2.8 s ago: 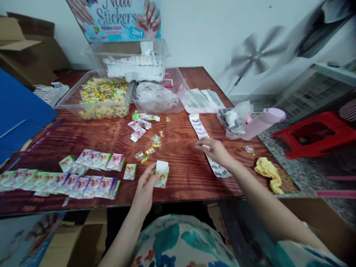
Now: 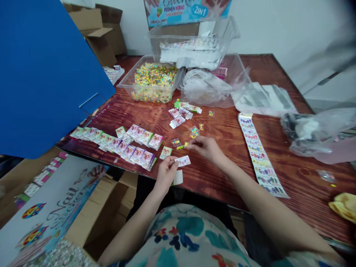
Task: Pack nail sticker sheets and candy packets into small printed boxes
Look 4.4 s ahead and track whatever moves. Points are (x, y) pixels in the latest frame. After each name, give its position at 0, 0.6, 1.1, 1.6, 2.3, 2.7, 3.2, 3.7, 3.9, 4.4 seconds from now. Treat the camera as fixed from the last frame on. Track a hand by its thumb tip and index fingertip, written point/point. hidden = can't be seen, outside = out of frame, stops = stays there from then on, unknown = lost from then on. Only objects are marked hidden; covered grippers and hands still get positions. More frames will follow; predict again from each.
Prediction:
small green printed box: (177, 178) (190, 176) (191, 170) (193, 175) (193, 174) (196, 175) (194, 174) (197, 175) (197, 176) (197, 172)
nail sticker sheet: (183, 161) (199, 154) (199, 169) (197, 173) hidden hidden hidden hidden hidden hidden
small clear candy packet: (187, 145) (200, 155) (201, 168) (197, 173) hidden hidden hidden hidden hidden hidden
left hand: (181, 160)/(179, 161) (187, 164)/(183, 155) (189, 167)/(189, 165) (193, 178)/(192, 169) (197, 178)/(189, 165) (200, 179)/(194, 169) (198, 178)/(188, 164) (197, 179)/(191, 165) stops
right hand: (186, 146)/(186, 147) (202, 154)/(201, 154) (206, 168)/(204, 166) (199, 170)/(195, 172) (200, 173)/(195, 159) (198, 170)/(197, 168) (197, 173)/(194, 169) (200, 172)/(195, 170) (201, 173)/(194, 171) (201, 176)/(192, 169)

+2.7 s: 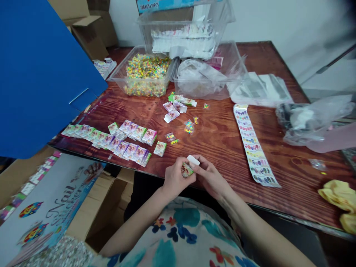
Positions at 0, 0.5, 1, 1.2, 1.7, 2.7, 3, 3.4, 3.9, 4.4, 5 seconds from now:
small green printed box: (187, 169) (186, 168) (189, 168) (188, 170) (188, 166) (160, 141) (161, 146) stops
nail sticker sheet: (253, 148) (253, 148) (253, 148) (253, 148) (253, 148) (253, 148) (226, 152) (207, 167) (205, 166) (198, 161) (203, 148)
left hand: (194, 172)/(188, 163) (192, 171)/(182, 158) (192, 173)/(184, 159) (192, 172)/(184, 159) (192, 172)/(185, 157) (178, 145)/(176, 139) (224, 162)/(219, 144) (213, 154)/(209, 156) (205, 161)/(197, 151) (198, 157)/(189, 151) (177, 117)/(176, 110)
right hand: (191, 164)/(190, 162) (190, 167)/(187, 163) (192, 166)/(188, 164) (193, 167)/(187, 165) (193, 169)/(185, 163) (248, 137)/(249, 135) (242, 143)/(236, 145) (214, 162)/(208, 153) (209, 164)/(200, 155) (199, 159)/(196, 157) (206, 145)/(204, 145)

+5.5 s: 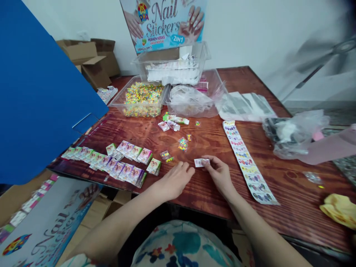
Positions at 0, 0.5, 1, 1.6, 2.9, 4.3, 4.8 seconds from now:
small purple printed box: (171, 148) (178, 174) (178, 174) hidden (182, 184) (181, 188) (181, 187)
nail sticker sheet: (201, 162) (199, 164) (199, 163) (194, 167) (186, 181) hidden hidden
small clear candy packet: (165, 155) (169, 154) (172, 152) (189, 166) (185, 181) hidden hidden
left hand: (181, 181)/(191, 177) (174, 153)/(175, 151) (173, 153)/(176, 151) (188, 168)/(186, 165) (184, 188)/(182, 180) (189, 190)/(181, 179) (188, 190)/(177, 179)
right hand: (202, 161)/(201, 158) (200, 162)/(198, 159) (200, 161)/(198, 159) (193, 167)/(194, 166) (188, 178)/(182, 177) (183, 180)/(182, 175) (182, 183)/(181, 180)

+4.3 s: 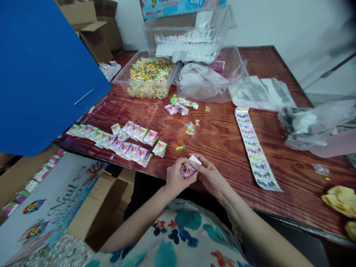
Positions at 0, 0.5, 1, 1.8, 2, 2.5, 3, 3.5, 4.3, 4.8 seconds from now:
small purple printed box: (188, 169) (188, 169) (190, 170) (188, 168) (188, 169) (190, 170) (192, 171) (196, 174) (197, 172) (168, 146)
left hand: (195, 172)/(188, 161) (193, 172)/(184, 161) (196, 173)/(187, 162) (196, 172)/(185, 160) (196, 173)/(186, 160) (195, 174)/(188, 162) (196, 175)/(189, 162) (201, 177)/(193, 163) (199, 175)/(195, 161) (170, 145)/(167, 143)
right hand: (191, 162)/(190, 157) (191, 164)/(189, 162) (195, 166)/(191, 165) (202, 170)/(194, 165) (202, 174)/(194, 168) (204, 175)/(195, 172) (205, 177)/(194, 173) (206, 174)/(202, 174) (202, 170)/(197, 169) (189, 119)/(188, 118)

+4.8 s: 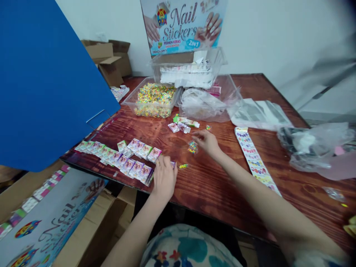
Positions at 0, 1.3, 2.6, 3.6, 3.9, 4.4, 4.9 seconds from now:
small purple printed box: (172, 165) (163, 164) stops
small purple printed box: (184, 128) (197, 180) (188, 174) (171, 179) (185, 181) (193, 187) (195, 190)
nail sticker sheet: (254, 162) (268, 173) (217, 193) (181, 185) (197, 180) (198, 192) hidden
small clear candy packet: (184, 166) (184, 166) hidden (184, 181) (198, 175) (197, 186) hidden
left hand: (174, 164)/(171, 161) (207, 180)/(202, 178) (208, 183)/(199, 178) (183, 179)/(177, 177) (193, 187)/(185, 178) (192, 191)/(192, 184) (199, 193)/(195, 182)
right hand: (192, 138)/(191, 137) (252, 157)/(251, 159) (218, 193)/(206, 184) (187, 181)/(186, 180) (200, 175)/(199, 174) (199, 184)/(192, 186) (200, 185)/(197, 184)

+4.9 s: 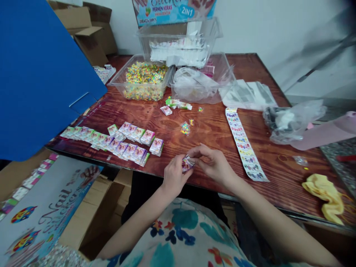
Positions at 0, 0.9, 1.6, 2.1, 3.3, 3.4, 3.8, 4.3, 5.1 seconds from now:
small purple printed box: (187, 165) (186, 163) (184, 166) (186, 167) (188, 167) (190, 167) (191, 168) (193, 171) (193, 172)
left hand: (190, 167)/(187, 157) (193, 166)/(184, 154) (179, 157)/(179, 156) (180, 160)/(180, 157) (182, 157)/(183, 158) (183, 158)/(183, 158) (183, 158)/(184, 160) (188, 163)/(188, 163) (186, 165)/(187, 165)
right hand: (191, 158)/(188, 158) (194, 160)/(183, 159) (188, 163)/(185, 162) (189, 164)/(186, 159) (200, 168)/(192, 162) (201, 168)/(193, 162) (202, 165)/(196, 160) (198, 165)/(194, 164) (197, 169)/(191, 166)

